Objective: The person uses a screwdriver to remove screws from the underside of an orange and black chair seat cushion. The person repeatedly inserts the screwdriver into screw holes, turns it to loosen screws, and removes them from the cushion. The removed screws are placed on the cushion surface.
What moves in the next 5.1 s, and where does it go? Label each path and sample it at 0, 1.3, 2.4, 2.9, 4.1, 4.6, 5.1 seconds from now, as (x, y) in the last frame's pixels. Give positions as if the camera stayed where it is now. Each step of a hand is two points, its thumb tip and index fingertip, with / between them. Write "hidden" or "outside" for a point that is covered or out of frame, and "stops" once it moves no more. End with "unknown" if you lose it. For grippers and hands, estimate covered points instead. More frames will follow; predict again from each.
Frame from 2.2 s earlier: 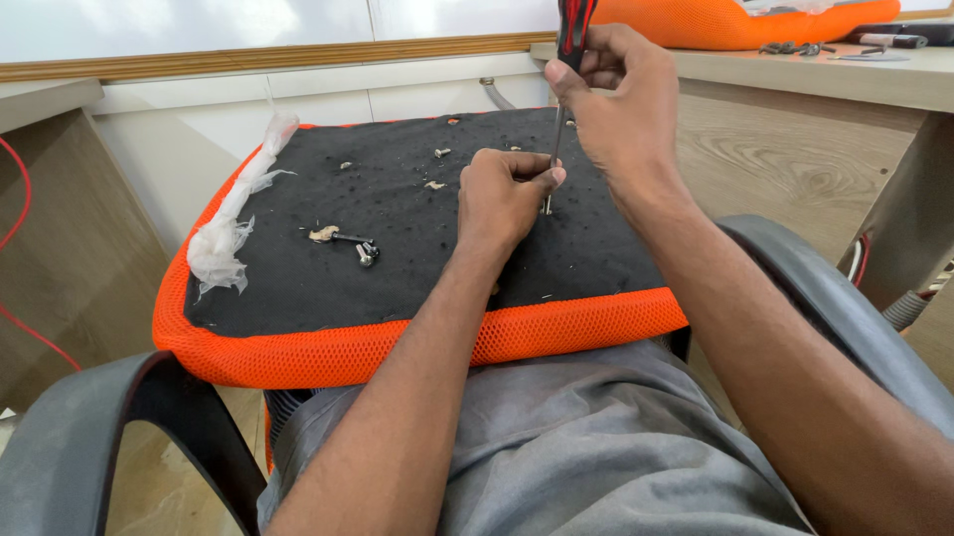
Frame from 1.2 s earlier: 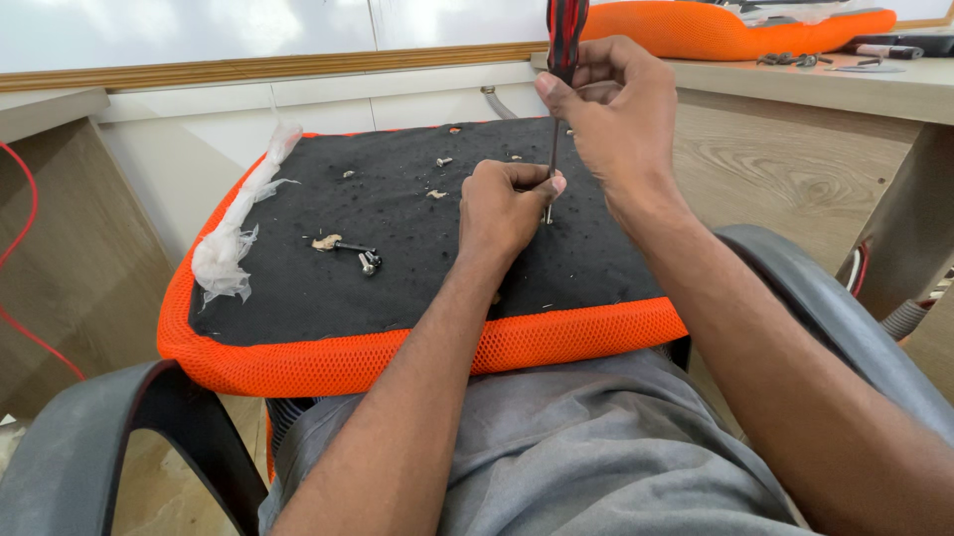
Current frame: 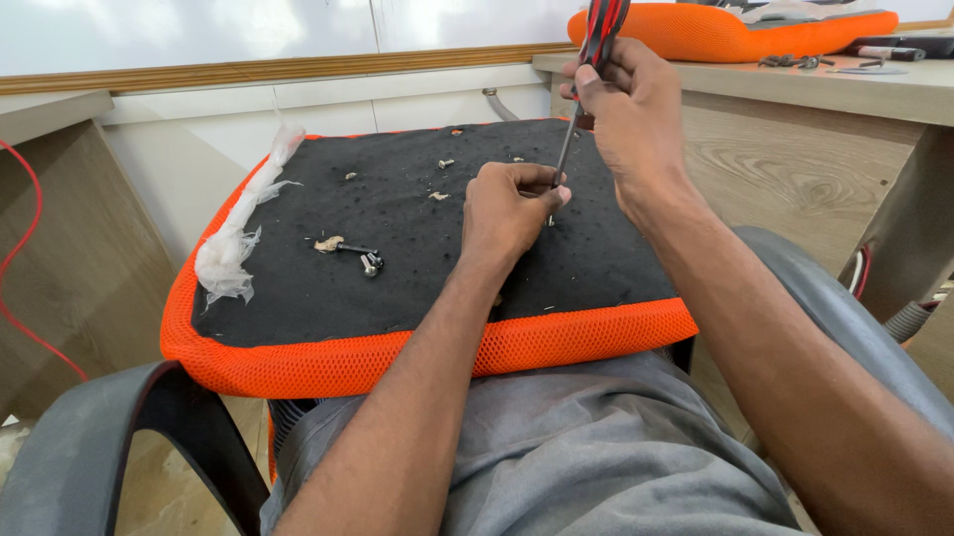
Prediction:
right hand: (583, 71)/(579, 48) (581, 75)/(572, 52) (575, 68)/(581, 35) (573, 73)/(575, 41) (564, 74)/(569, 41) (562, 86)/(572, 37) (564, 71)/(576, 37)

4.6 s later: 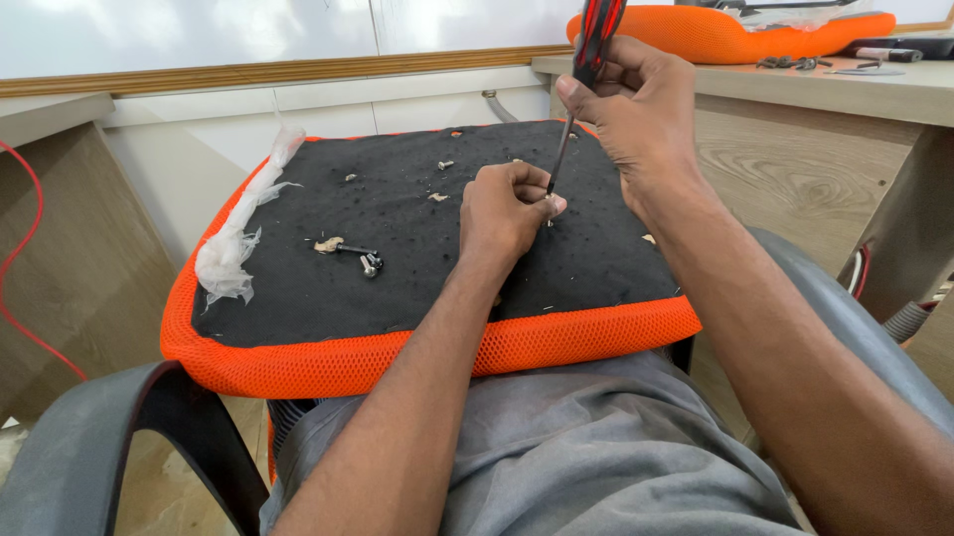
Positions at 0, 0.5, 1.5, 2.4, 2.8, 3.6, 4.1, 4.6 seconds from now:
right hand: (561, 89)/(571, 40) (564, 73)/(575, 40) (583, 67)/(578, 38) (575, 71)/(569, 39) (559, 78)/(566, 48) (562, 71)/(566, 49) (573, 71)/(570, 42) (574, 72)/(566, 43)

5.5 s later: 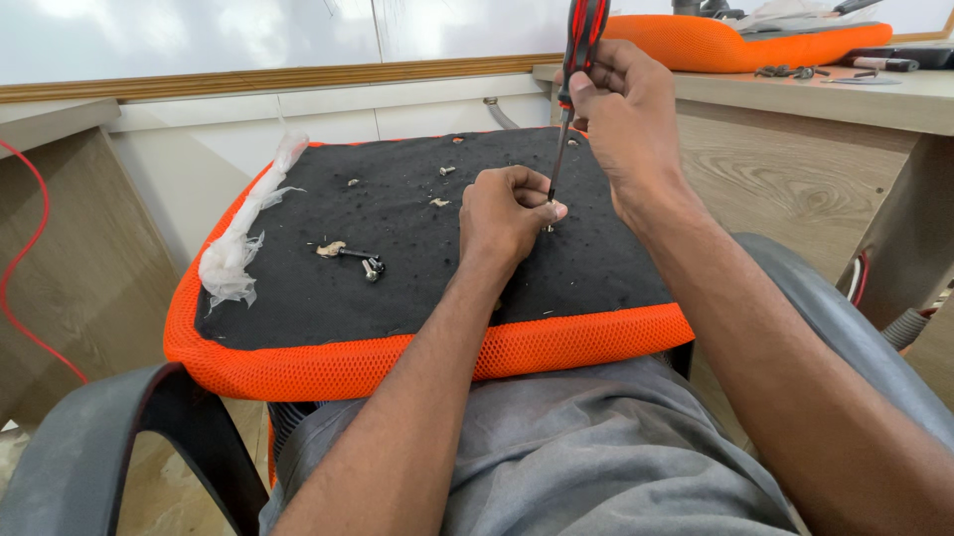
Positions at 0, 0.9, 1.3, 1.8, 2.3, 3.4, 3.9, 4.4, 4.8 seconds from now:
red and black screwdriver: (571, 89) (574, 87) (648, 81) (608, 148) (575, 162) (647, 170) (618, 181) (611, 192) (613, 182)
long silver screw: (550, 216) (548, 215) (505, 179) hidden hidden hidden hidden (349, 253) (349, 253)
left hand: (561, 214)/(546, 193) (558, 205)/(544, 186) (513, 176)/(511, 173) (502, 244)/(497, 232) (429, 243)/(419, 203) (454, 204)/(438, 217) (422, 196)/(398, 194) (257, 216)/(208, 215) (243, 212)/(221, 220)
right hand: (577, 80)/(568, 57) (578, 66)/(575, 46) (629, 69)/(638, 63) (570, 168)/(568, 143) (547, 179)/(537, 161) (649, 128)/(671, 146) (608, 153)/(620, 170) (593, 169)/(605, 178) (593, 166)/(606, 170)

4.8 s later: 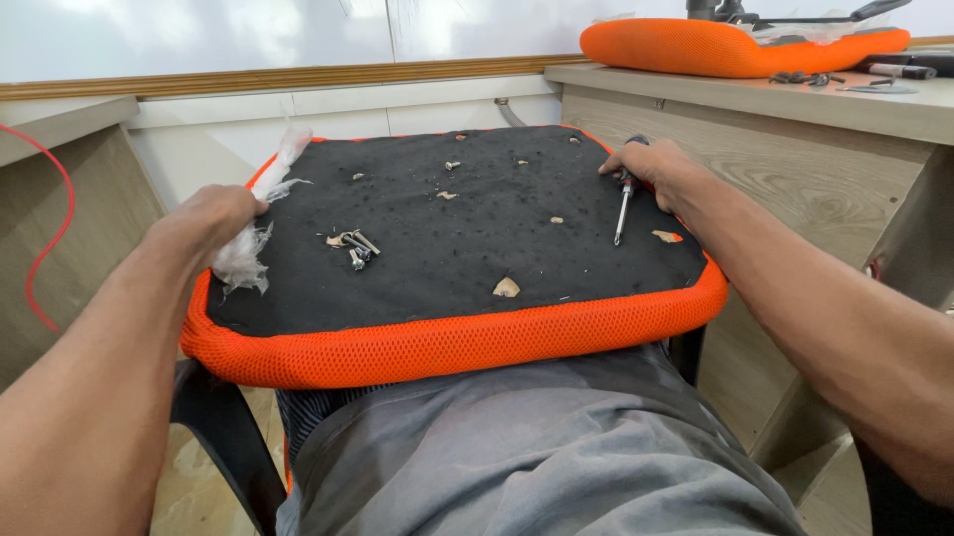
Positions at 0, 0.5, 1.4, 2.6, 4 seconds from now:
red and black screwdriver: (628, 185) (657, 171) (673, 176) (354, 73) (323, 64)
orange and black seat cushion: (452, 238) (458, 244) (464, 255) (463, 264) (463, 264)
left hand: (262, 206)/(241, 214) (230, 196)/(202, 225) (307, 189)/(298, 175) (317, 174)/(328, 164) (335, 147)/(340, 151)
right hand: (608, 167)/(621, 172) (624, 155)/(633, 159) (617, 157)/(650, 170) (320, 19)/(357, 59) outside

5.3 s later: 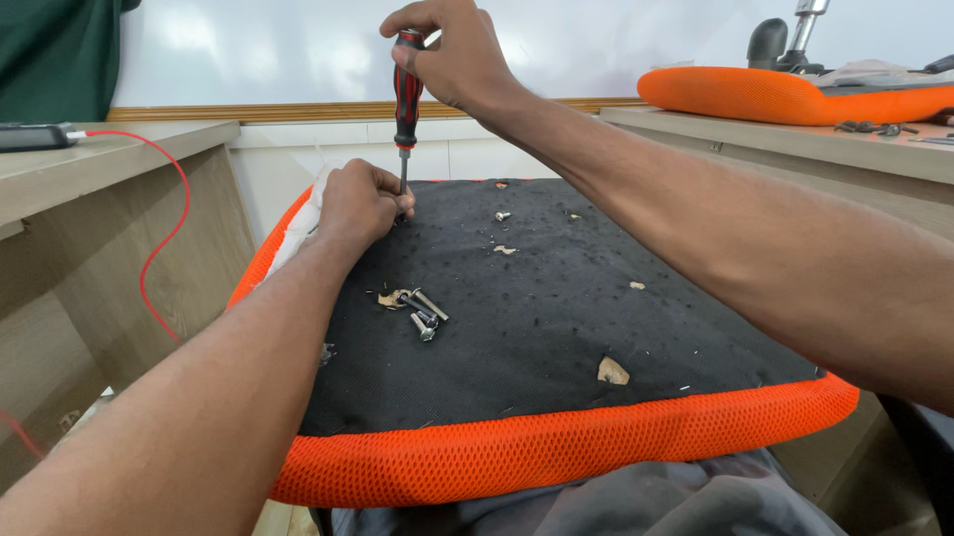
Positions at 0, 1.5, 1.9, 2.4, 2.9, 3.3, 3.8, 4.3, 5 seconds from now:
red and black screwdriver: (405, 119) (413, 123) (402, 122) (406, 126) (410, 128) (419, 123) (580, 138) (626, 134) (751, 236)
left hand: (407, 199)/(407, 203) (406, 196)/(406, 196) (405, 195)/(410, 197) (405, 198)/(408, 200) (409, 200)/(410, 200) (406, 196)/(410, 191) (425, 188)/(417, 195) (453, 224)/(434, 239) (453, 476)/(486, 287)
right hand: (394, 49)/(387, 26) (399, 78)/(402, 64) (371, 72)/(400, 59) (390, 90)/(409, 60) (395, 108)/(406, 67) (407, 101)/(415, 64) (576, 125)/(593, 95) (637, 98)/(667, 79) (665, 212)/(697, 225)

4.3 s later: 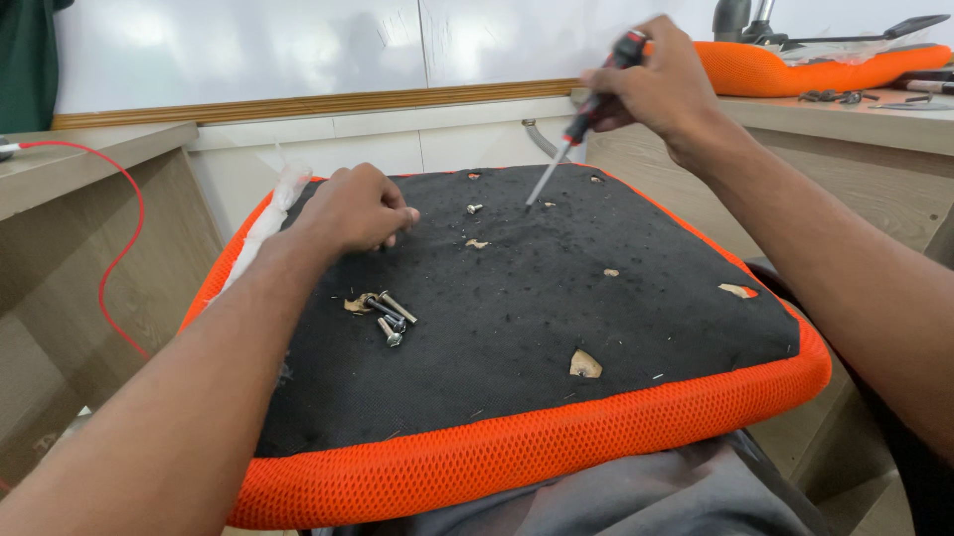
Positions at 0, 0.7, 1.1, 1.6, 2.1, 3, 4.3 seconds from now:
red and black screwdriver: (587, 115) (715, 211) (718, 218) (738, 247) (726, 243) (728, 242) (722, 231)
orange and black seat cushion: (493, 301) (499, 301) (498, 298) (504, 302) (486, 297) (477, 290) (477, 291)
left hand: (417, 215)/(399, 231) (423, 474)/(451, 278) (405, 452)/(434, 310) (384, 429)/(394, 305) (345, 403)/(345, 291) (378, 273)/(371, 263) (415, 263)/(383, 274)
right hand: (595, 76)/(625, 56) (632, 191)/(663, 203) (635, 198)/(666, 209) (654, 217)/(685, 228) (649, 217)/(677, 227) (646, 212)/(675, 232) (654, 205)/(670, 220)

